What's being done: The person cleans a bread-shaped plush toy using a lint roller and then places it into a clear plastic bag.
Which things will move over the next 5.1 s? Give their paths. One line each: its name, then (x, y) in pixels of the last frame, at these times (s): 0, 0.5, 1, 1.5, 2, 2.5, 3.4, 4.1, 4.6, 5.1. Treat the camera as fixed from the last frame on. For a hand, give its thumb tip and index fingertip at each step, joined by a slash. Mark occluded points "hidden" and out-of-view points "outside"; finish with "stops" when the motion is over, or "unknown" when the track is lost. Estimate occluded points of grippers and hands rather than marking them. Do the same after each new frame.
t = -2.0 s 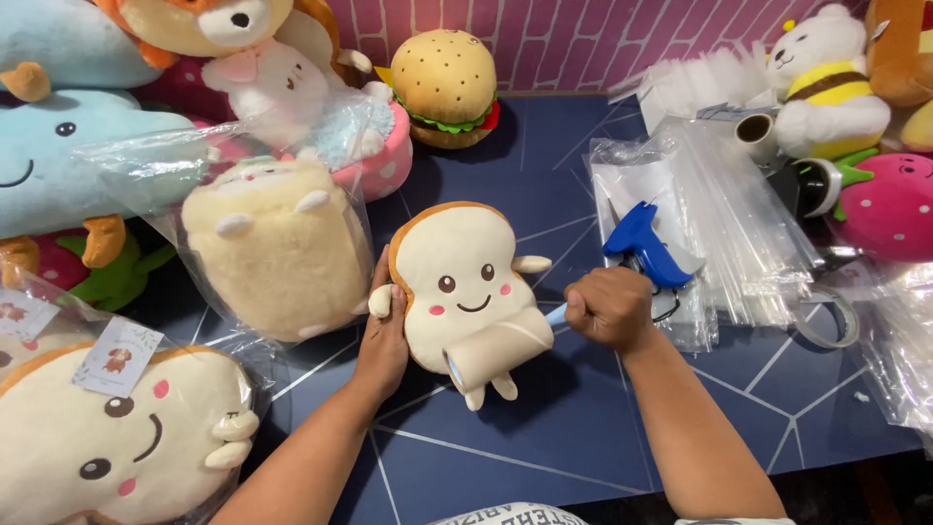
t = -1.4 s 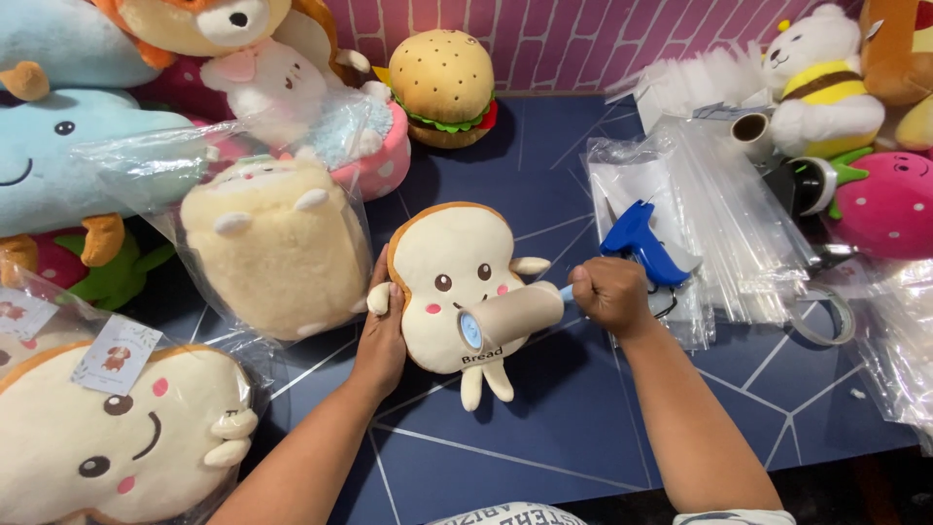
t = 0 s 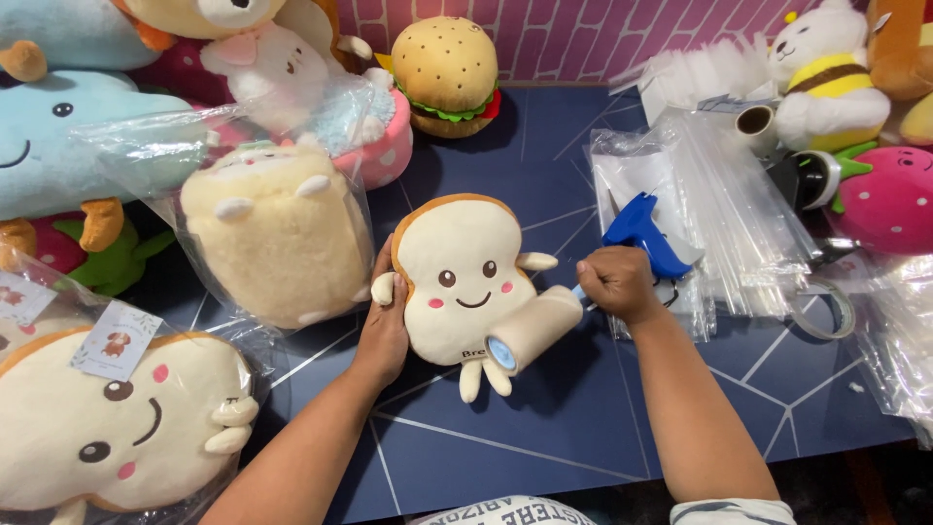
small bread-slice plush toy: (464, 280) (464, 280) (472, 286) (474, 284) (485, 290) (474, 283) (462, 273) (465, 276) (474, 285) (475, 286)
lint roller with blue handle: (544, 324) (547, 325) (549, 282) (530, 281) (517, 267) (495, 297) (506, 317) (536, 326) (546, 256) (517, 276)
left hand: (393, 276)/(388, 239) (395, 275)/(388, 239) (403, 278)/(399, 237) (409, 290)/(398, 243) (427, 307)/(408, 255) (412, 295)/(395, 244) (395, 274)/(384, 235) (396, 274)/(389, 237) (410, 275)/(403, 233) (413, 292)/(400, 245)
right hand: (577, 256)/(603, 290) (580, 255)/(606, 289) (601, 239)/(598, 273) (610, 257)/(608, 283) (613, 266)/(619, 298) (576, 272)/(590, 296) (570, 270)/(586, 300) (578, 259)/(604, 293) (604, 234)/(596, 271) (606, 265)/(604, 287)

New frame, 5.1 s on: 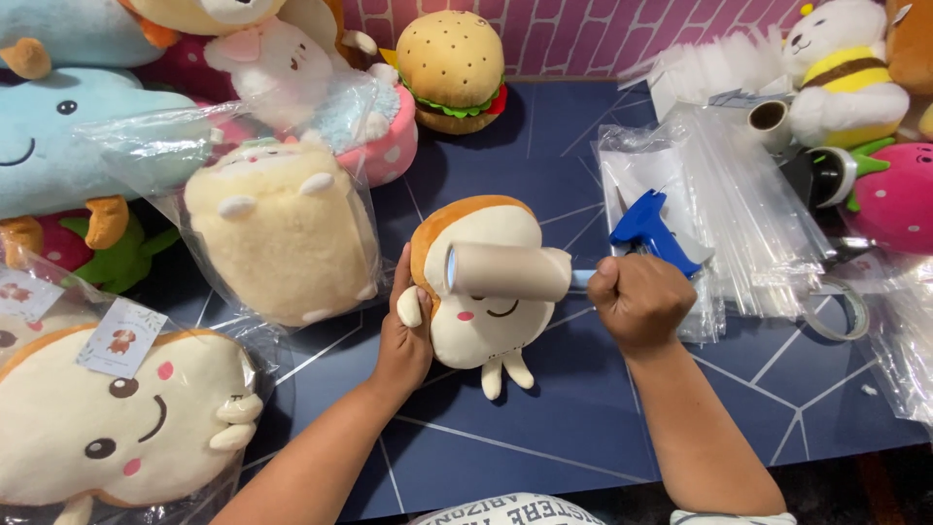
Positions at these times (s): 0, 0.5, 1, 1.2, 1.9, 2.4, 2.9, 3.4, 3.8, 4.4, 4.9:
small bread-slice plush toy: (480, 284) (493, 290) (474, 280) (466, 271) (469, 275) (483, 277) (490, 285) (487, 283) (486, 281) (472, 274) (474, 275)
lint roller with blue handle: (522, 274) (515, 281) (528, 292) (526, 310) (536, 290) (506, 358) (518, 289) (493, 296) (507, 303) (526, 270) (532, 268)
left hand: (417, 290)/(404, 243) (436, 302)/(417, 248) (405, 282)/(396, 242) (396, 274)/(388, 238) (400, 273)/(392, 236) (422, 287)/(402, 242) (432, 297)/(414, 247) (430, 302)/(412, 249) (422, 293)/(411, 242) (406, 274)/(405, 241) (407, 272)/(407, 239)
right hand: (613, 264)/(611, 286) (605, 275)/(605, 290) (591, 250)/(606, 286) (589, 256)/(596, 285) (598, 250)/(607, 283) (566, 307)/(583, 311) (605, 275)/(602, 285) (578, 288)/(582, 288) (584, 276)/(580, 287) (595, 248)/(588, 279) (597, 242)/(584, 272)

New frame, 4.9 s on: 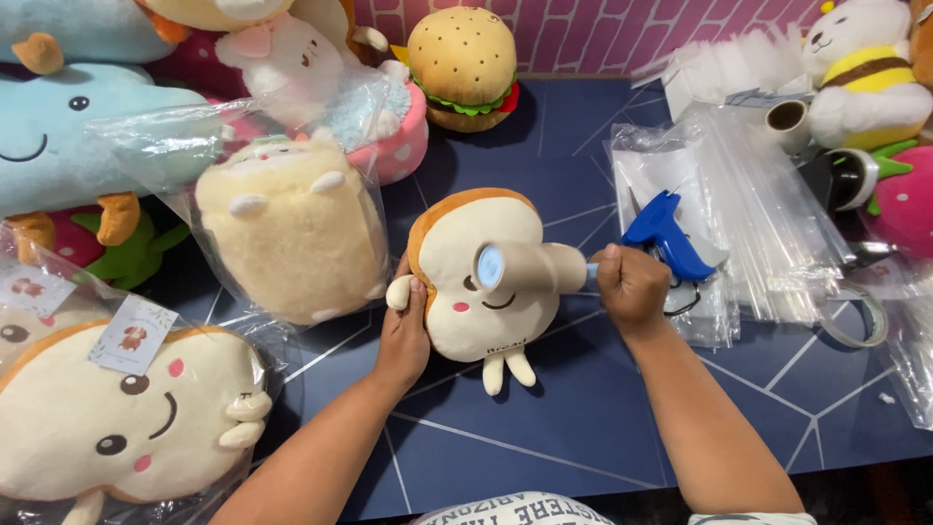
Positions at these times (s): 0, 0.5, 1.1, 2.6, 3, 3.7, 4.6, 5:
lint roller with blue handle: (541, 268) (545, 255) (545, 274) (549, 331) (537, 344) (529, 325) (513, 345) (510, 357)
right hand: (608, 243)/(594, 273) (604, 233)/(587, 266) (589, 239)/(590, 271) (591, 256)/(620, 296) (585, 266)/(614, 303) (594, 265)/(613, 305) (587, 286)/(598, 316) (577, 294)/(592, 314)

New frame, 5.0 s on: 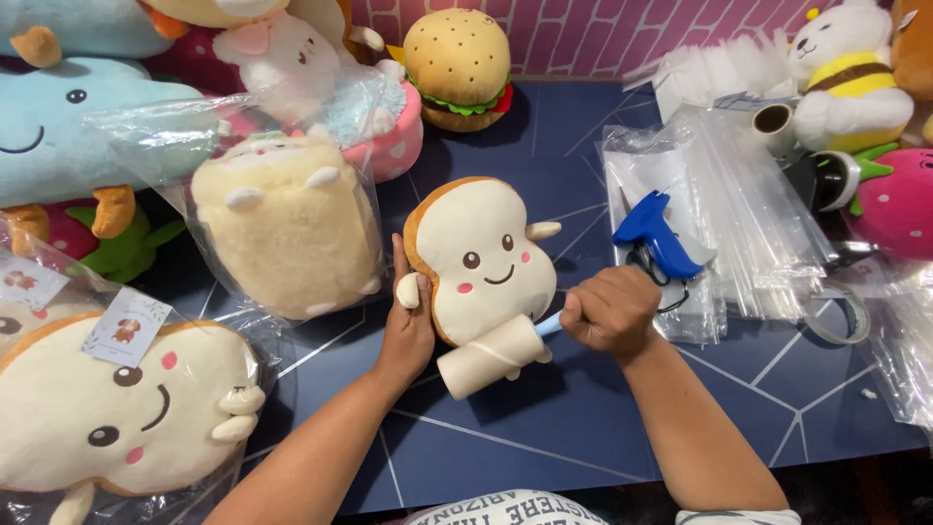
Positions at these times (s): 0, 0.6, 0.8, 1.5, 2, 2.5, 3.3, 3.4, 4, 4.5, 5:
lint roller with blue handle: (503, 351) (529, 255) (519, 274) (545, 214) (542, 230) (525, 260) (520, 342) (519, 343) (504, 353) (467, 399) (454, 399)
left hand: (422, 275)/(394, 231) (431, 282)/(409, 233) (430, 283)/(408, 234) (419, 277)/(411, 233) (404, 259)/(422, 250) (422, 268)/(416, 244) (421, 249)/(430, 265) (428, 241)/(434, 268) (472, 339)/(465, 326) (588, 370)/(591, 341) (574, 372)/(572, 362)
right hand: (569, 289)/(583, 309) (578, 273)/(596, 267) (561, 295)/(592, 270) (583, 245)/(596, 245) (578, 245)/(578, 251) (565, 261)/(565, 258) (556, 285)/(585, 296) (556, 283)/(584, 299) (552, 295)/(576, 313) (530, 317)/(550, 325) (540, 296)/(556, 303)

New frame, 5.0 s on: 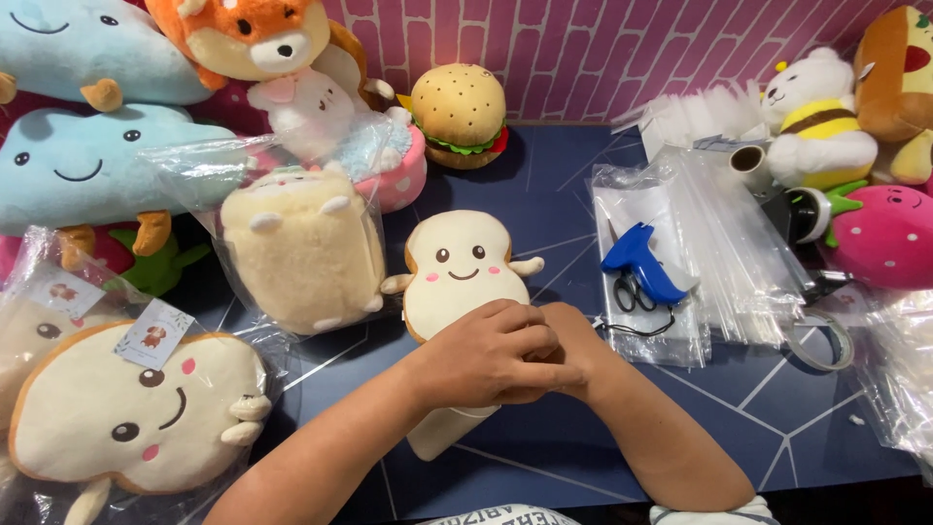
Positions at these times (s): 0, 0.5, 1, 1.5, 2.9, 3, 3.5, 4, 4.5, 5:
small bread-slice plush toy: (464, 281) (464, 281) (464, 281) (464, 281) (466, 286) (469, 285) (487, 296) (477, 293) (462, 291) (461, 286)
lint roller with blue handle: (453, 420) (447, 429) (445, 429) (444, 430) (507, 275) (514, 290) (518, 306) (497, 303) (496, 233) (482, 255)
left hand: (560, 383)/(557, 373) (553, 382)/(553, 374) (545, 377)/(559, 370) (539, 379)/(545, 372) (440, 327)/(398, 307) (445, 324)/(395, 300) (475, 350)/(436, 305) (471, 353)/(443, 300) (467, 351)/(429, 278) (462, 352)/(424, 275)
right hand: (537, 321)/(552, 328) (539, 336)/(555, 342) (538, 345)/(555, 351) (504, 343)/(528, 351) (561, 242)/(591, 272) (563, 247)/(589, 273) (560, 246)/(589, 275) (555, 252)/(580, 272) (562, 232)/(578, 271) (553, 244)/(565, 281)

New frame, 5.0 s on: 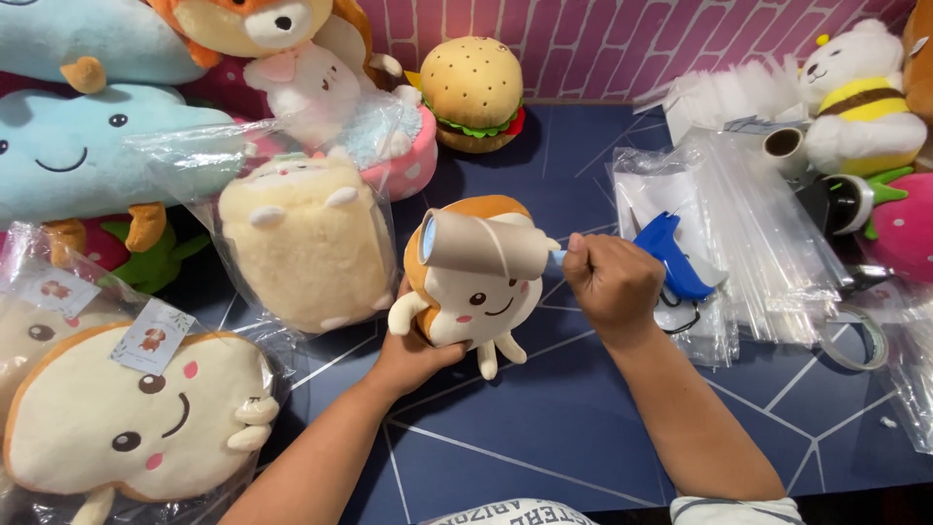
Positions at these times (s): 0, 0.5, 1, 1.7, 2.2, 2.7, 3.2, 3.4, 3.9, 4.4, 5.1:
small bread-slice plush toy: (472, 277) (481, 285) (476, 286) (474, 304) (471, 303) (474, 305) stops
lint roller with blue handle: (497, 248) (500, 256) (449, 324) (511, 239) (486, 266) (488, 266) (503, 243) (489, 267) (492, 263) (498, 244) (497, 255)
left hand: (474, 348)/(433, 267) (466, 355)/(444, 277) (475, 354)/(451, 299) (459, 331)/(421, 270) (454, 336)/(425, 282) (462, 339)/(438, 287) stops
right hand: (575, 238)/(586, 276) (592, 238)/(608, 285) (512, 291)/(540, 295) (572, 250)/(607, 290) (556, 264)/(584, 309) (565, 261)/(589, 307) (584, 247)/(601, 294) (571, 262)/(591, 307) (574, 259)/(590, 303) (578, 250)/(595, 294) (567, 245)/(592, 291)

